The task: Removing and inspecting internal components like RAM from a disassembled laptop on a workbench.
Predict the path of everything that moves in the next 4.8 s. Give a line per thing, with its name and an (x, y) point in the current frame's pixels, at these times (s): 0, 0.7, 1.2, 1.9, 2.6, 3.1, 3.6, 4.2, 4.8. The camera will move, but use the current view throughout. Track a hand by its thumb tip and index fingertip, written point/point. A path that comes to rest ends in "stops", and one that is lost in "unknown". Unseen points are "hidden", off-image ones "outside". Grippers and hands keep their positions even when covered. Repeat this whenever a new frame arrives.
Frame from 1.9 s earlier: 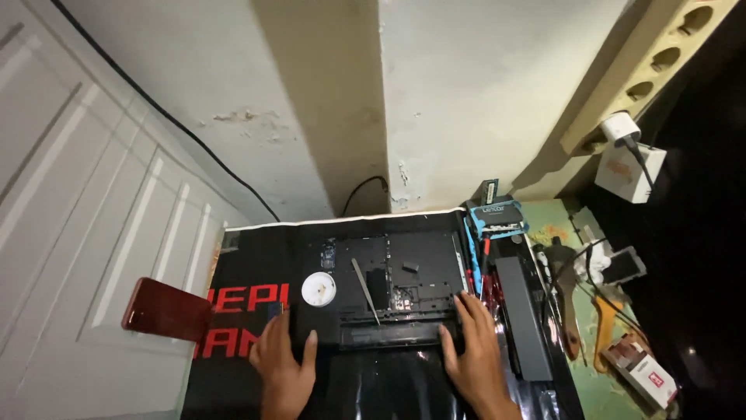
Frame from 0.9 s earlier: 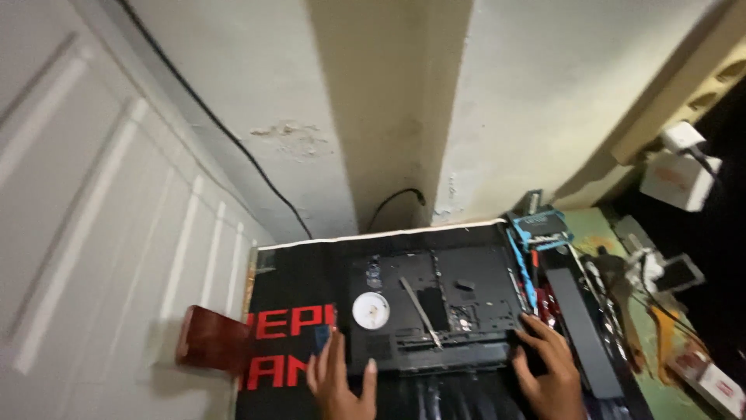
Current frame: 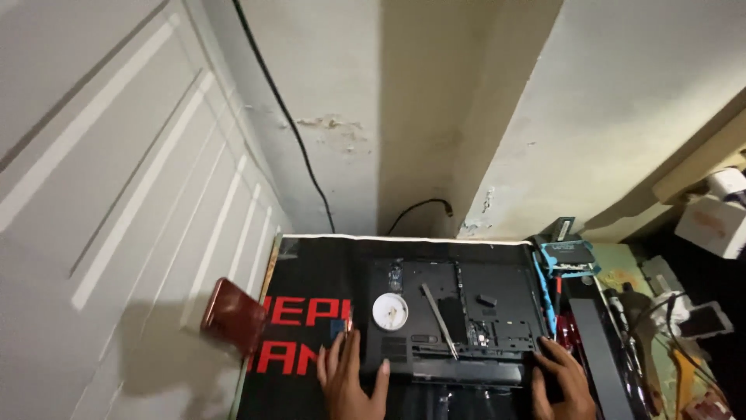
red smartphone: (234, 317) (234, 317) (234, 317) (237, 312) (261, 327) (260, 339) (254, 304) (243, 314) (240, 315)
left hand: (386, 360)/(358, 329) (387, 369)/(361, 334) (388, 369)/(363, 335) (334, 419)/(327, 393) outside/(220, 395) outside/(239, 371) outside/(296, 417) (320, 410)/(326, 407) (323, 407)/(327, 409)
right hand: (535, 366)/(532, 351) (540, 375)/(539, 358) (542, 377)/(544, 361) (231, 367)/(236, 280) (261, 358)/(252, 292) (265, 380)/(248, 311) (233, 356)/(249, 278) (223, 358)/(232, 286) (224, 359)/(232, 288)

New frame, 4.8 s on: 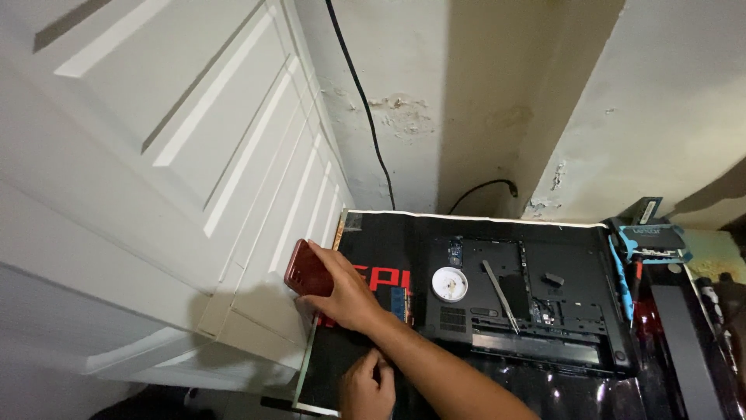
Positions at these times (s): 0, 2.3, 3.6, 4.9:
long black laptop battery: (688, 350) (688, 350) (743, 362) (385, 301)
left hand: (384, 362)/(387, 365) (263, 273)/(273, 261) (407, 333)/(406, 328) (387, 289)/(388, 300)
right hand: (303, 302)/(310, 241) outside outside (629, 356)/(633, 332)

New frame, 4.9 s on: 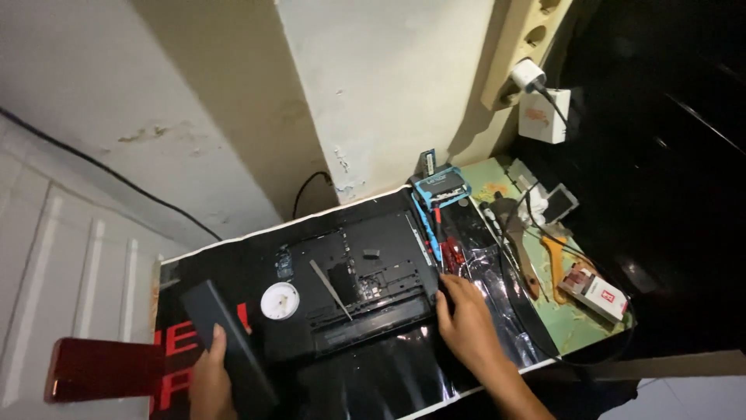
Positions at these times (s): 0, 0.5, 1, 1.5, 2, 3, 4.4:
long black laptop battery: (228, 345) (238, 339) (246, 344) (270, 339) (265, 340) (267, 341) (281, 338)
black disassembled laptop: (350, 283) (348, 284) (360, 289) (384, 287) (384, 286) (384, 286) (400, 282)
left hand: (219, 335)/(231, 342) (224, 317)/(260, 327) (235, 321)/(262, 327) (258, 319)/(283, 325) (255, 319)/(282, 321) (257, 316)/(282, 315) (276, 309)/(293, 328)
right hand: (439, 298)/(439, 275) (438, 299)/(441, 276) (451, 312)/(456, 288) (479, 310)/(482, 287) (484, 264)/(482, 264) (492, 237)/(483, 231) (484, 290)/(489, 263)

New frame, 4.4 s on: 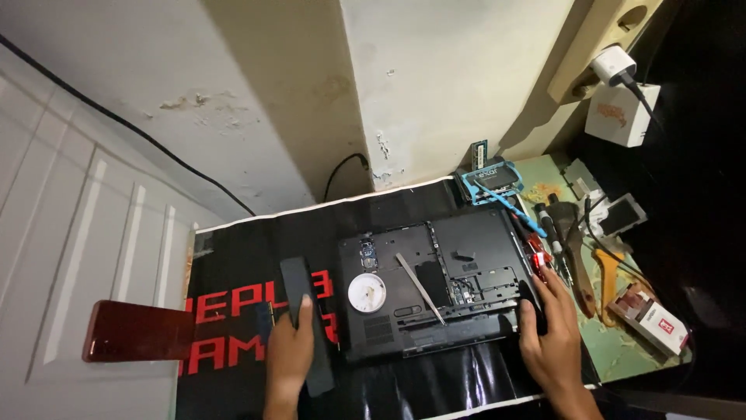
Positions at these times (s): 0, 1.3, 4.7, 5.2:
long black laptop battery: (307, 325) (298, 313) stops
left hand: (304, 298)/(320, 317) (280, 300)/(266, 305) unknown

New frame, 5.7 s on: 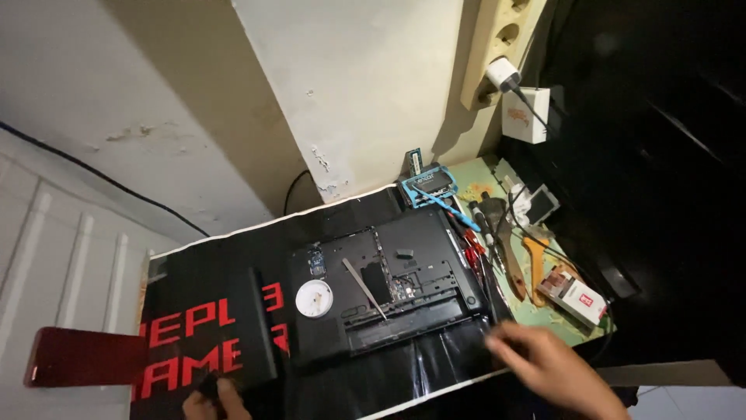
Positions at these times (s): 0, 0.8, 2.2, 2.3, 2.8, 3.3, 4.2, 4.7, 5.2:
blue RAM stick: (210, 387) (294, 342) (357, 242) (356, 243) (362, 251) stops
small dark eraser: (404, 253) (404, 253) (405, 226) (408, 225) (397, 232) (389, 244) (388, 242) (386, 251) (386, 248)
left hand: (220, 375)/(206, 387) (307, 331)/(312, 333) (352, 235)/(359, 250) (353, 235)/(359, 252) (358, 239)/(359, 258) (360, 241)/(361, 260) stops
right hand: (490, 348)/(481, 353) (458, 293)/(463, 261) (398, 232)/(397, 221) (401, 230)/(401, 221) (394, 240)/(390, 216) (379, 250)/(378, 233) (377, 246)/(382, 236) (375, 257)/(380, 244) (375, 255)/(379, 244)

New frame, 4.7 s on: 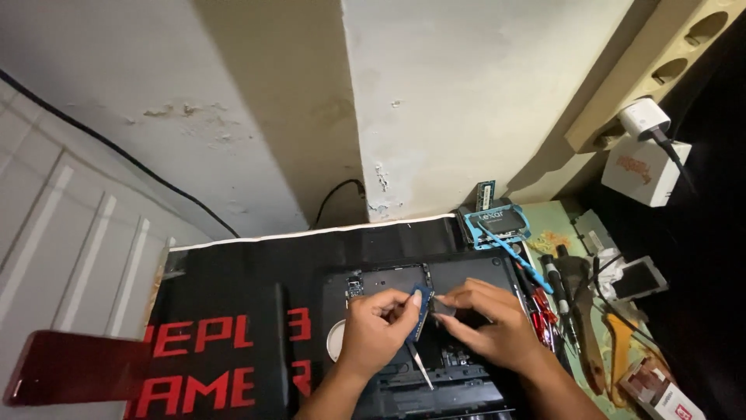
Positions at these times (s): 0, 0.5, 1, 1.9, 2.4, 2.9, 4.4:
blue RAM stick: (421, 313) (420, 312) (421, 314) (421, 271) (420, 287) (420, 287) (421, 296)
small dark eraser: (443, 308) (444, 305) (449, 299) (461, 240) (454, 275) (441, 291) (449, 292)
left hand: (419, 298)/(414, 316) (420, 299)/(416, 316) (421, 299)/(418, 316) (415, 256)/(421, 268) (416, 272)/(416, 289) (418, 276)/(418, 291) (423, 285)/(422, 300)
right hand: (435, 320)/(444, 306) (435, 319)/(443, 306) (440, 309)/(452, 301) (457, 254)/(460, 235) (448, 287)/(451, 276) (436, 301)/(441, 290) (445, 302)/(454, 300)

